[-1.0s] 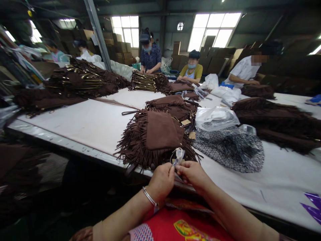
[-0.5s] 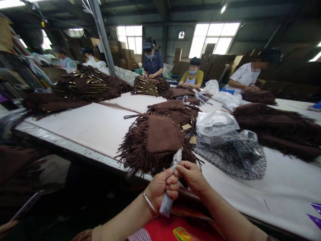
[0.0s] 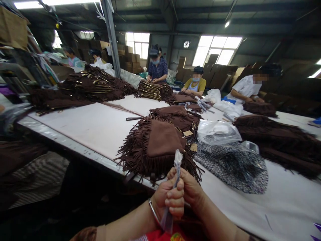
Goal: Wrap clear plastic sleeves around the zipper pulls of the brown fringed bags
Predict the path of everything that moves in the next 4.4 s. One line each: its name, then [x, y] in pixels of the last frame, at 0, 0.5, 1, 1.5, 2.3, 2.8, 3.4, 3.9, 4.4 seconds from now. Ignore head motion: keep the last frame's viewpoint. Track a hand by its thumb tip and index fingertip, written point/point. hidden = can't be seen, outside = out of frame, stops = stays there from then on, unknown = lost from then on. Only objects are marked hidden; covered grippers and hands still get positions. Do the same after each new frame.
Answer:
brown fringed bag: [165, 140] [165, 140] [169, 142] [184, 144] [185, 143] [184, 143] [182, 143] [185, 145] [183, 147]
long clear plastic strap sleeve: [173, 191] [177, 194] [159, 166] [153, 149] [150, 150] stops
small translucent plastic sleeve: hidden hidden hidden hidden hidden hidden [203, 156] [195, 184] [199, 189]
left hand: [180, 180]/[179, 188] [185, 186]/[185, 195] [156, 169]/[153, 162] [161, 146]/[158, 145] [188, 175]/[186, 176] unknown
right hand: [177, 170]/[174, 174] [178, 177]/[177, 181] [187, 161]/[184, 155] [186, 175]/[185, 181] [195, 188]/[188, 178] [212, 131]/[212, 130] [213, 162]/[215, 171] [204, 195]/[201, 201] [202, 176]/[198, 180]

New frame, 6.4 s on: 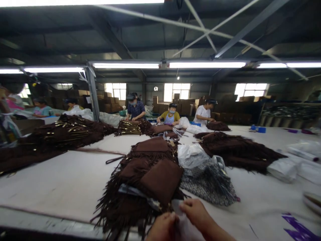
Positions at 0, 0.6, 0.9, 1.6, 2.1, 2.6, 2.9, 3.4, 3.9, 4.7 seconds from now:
brown fringed bag: [162, 181] [163, 175] [164, 175] [163, 176] [163, 177] [163, 178] [163, 178] [162, 178] stops
small translucent plastic sleeve: [186, 222] [192, 239] [189, 238] [186, 225] [192, 240] outside [185, 228] [176, 211] [177, 213] [167, 217]
left hand: [178, 210]/[178, 215] [174, 198]/[175, 200] [175, 197]/[176, 200] [174, 202]/[177, 210] [174, 203]/[176, 207] [175, 202]/[176, 208] [172, 203]/[174, 210] [173, 209]/[175, 213] [170, 205]/[171, 212] [156, 195]/[156, 203]
right hand: [181, 205]/[185, 216] [189, 220]/[193, 229] [187, 220]/[191, 231] [178, 205]/[182, 219] [185, 221]/[188, 234] [186, 219]/[190, 233] [178, 207]/[183, 220] [169, 195]/[175, 207] [166, 199]/[172, 206] [160, 205]/[162, 211]

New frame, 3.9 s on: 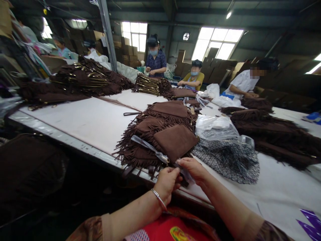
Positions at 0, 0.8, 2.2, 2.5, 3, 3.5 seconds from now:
small translucent plastic sleeve: [186, 174] [175, 174] [169, 172] stops
left hand: [180, 166]/[178, 171] [167, 154]/[166, 160] [171, 166]/[170, 173] [171, 167]/[170, 174] [170, 173]/[173, 177] [169, 174]/[171, 181]
right hand: [177, 161]/[181, 166] [170, 163]/[170, 168] [175, 174]/[168, 169] [176, 173]/[171, 170] [172, 169]/[171, 171] [170, 175]/[172, 176]

